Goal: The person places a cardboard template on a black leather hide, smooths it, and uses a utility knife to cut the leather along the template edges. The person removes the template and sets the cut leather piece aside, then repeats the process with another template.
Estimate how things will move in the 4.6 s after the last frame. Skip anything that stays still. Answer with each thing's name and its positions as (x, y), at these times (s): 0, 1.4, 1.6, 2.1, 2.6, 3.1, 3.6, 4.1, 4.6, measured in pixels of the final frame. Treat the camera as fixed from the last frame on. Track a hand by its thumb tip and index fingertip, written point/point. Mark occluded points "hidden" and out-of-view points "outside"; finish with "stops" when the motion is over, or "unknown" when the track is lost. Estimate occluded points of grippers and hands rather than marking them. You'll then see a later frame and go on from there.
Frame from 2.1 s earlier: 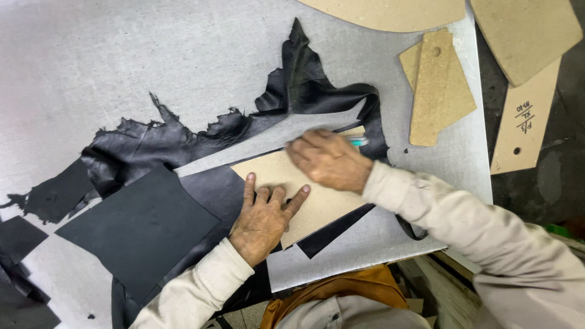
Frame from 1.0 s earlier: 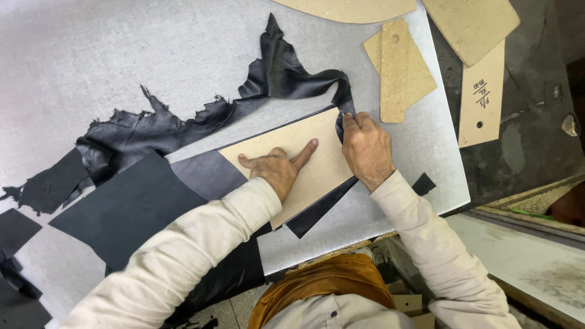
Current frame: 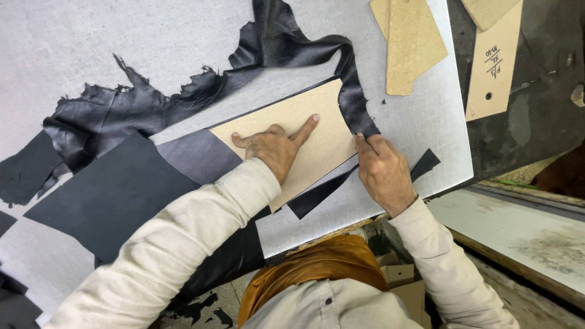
flared cardboard template with hole: (294, 142) (343, 145) (343, 141) (344, 138) (333, 142) (318, 126) (297, 190) (291, 189) (301, 186)
teal utility knife: hidden hidden hidden hidden hidden (344, 263) (353, 212) (364, 204) (351, 195)
glossy black cut leather panel: hidden hidden hidden hidden hidden hidden (276, 133) (278, 125) (185, 125)
left hand: (273, 171)/(313, 117) (304, 123)/(334, 108) (297, 127)/(331, 109) (283, 138)/(325, 110) (274, 143)/(327, 109) (288, 181)/(313, 133) (313, 262)/(316, 207) (245, 133)/(210, 110) (142, 161)/(127, 161)
right hand: (361, 147)/(359, 134) (224, 167)/(226, 142) (228, 170)/(225, 144) (235, 175)/(238, 162) (264, 225)/(264, 212) (343, 243)/(351, 228) (336, 208)/(352, 178) (324, 202)/(326, 171) (304, 206)/(307, 160)

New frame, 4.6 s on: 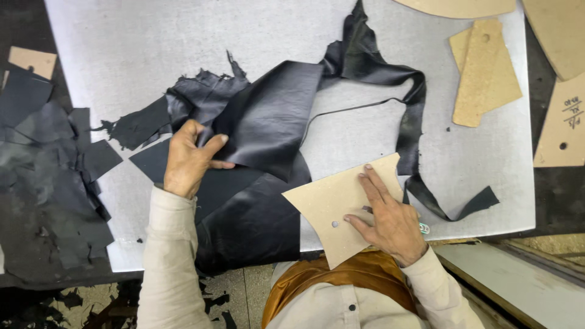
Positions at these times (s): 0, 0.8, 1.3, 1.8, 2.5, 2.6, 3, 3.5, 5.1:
flared cardboard template with hole: (346, 206) (374, 204) (374, 204) (374, 204) (374, 204) (374, 204) (374, 204) (374, 204) hidden
teal utility knife: (398, 219) (286, 210) (336, 231) hidden hidden hidden (329, 207) (289, 197) hidden
glossy black cut leather panel: (270, 119) (227, 181) (267, 164) (253, 152) (253, 152) (253, 152) (253, 152) (227, 120) hidden
matte dark gray cut leather panel: (206, 183) (206, 183) (187, 158) (243, 224) (315, 186) (302, 184) (299, 170) (290, 157) outside
left hand: (229, 139)/(218, 137) (247, 241)/(244, 230) (193, 198)/(185, 186) (223, 265)/(219, 257) (227, 155)/(220, 129) (225, 154)/(212, 129) (235, 180)/(216, 162) (248, 169)/(235, 161) outside
right hand: (349, 217)/(363, 176) (265, 186)/(273, 165) (308, 212)/(311, 192) (272, 259)/(279, 224) (317, 266)/(314, 230) (276, 258)/(276, 222) (287, 195)/(294, 169) (277, 193)/(296, 157) unknown

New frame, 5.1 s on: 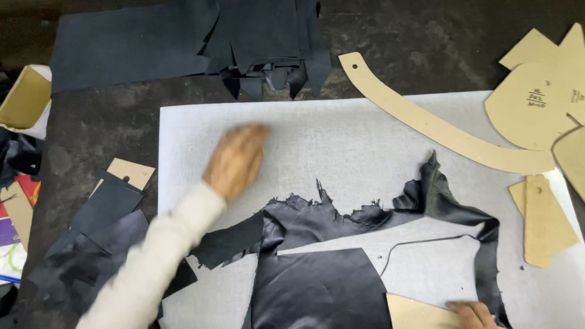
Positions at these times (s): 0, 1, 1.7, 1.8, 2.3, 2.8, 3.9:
ragged black leather hide: (306, 279) (323, 316) (343, 299) (350, 284) outside outside outside
left hand: (258, 151)/(266, 134) outside outside/(346, 317) outside/(358, 309) outside outside outside

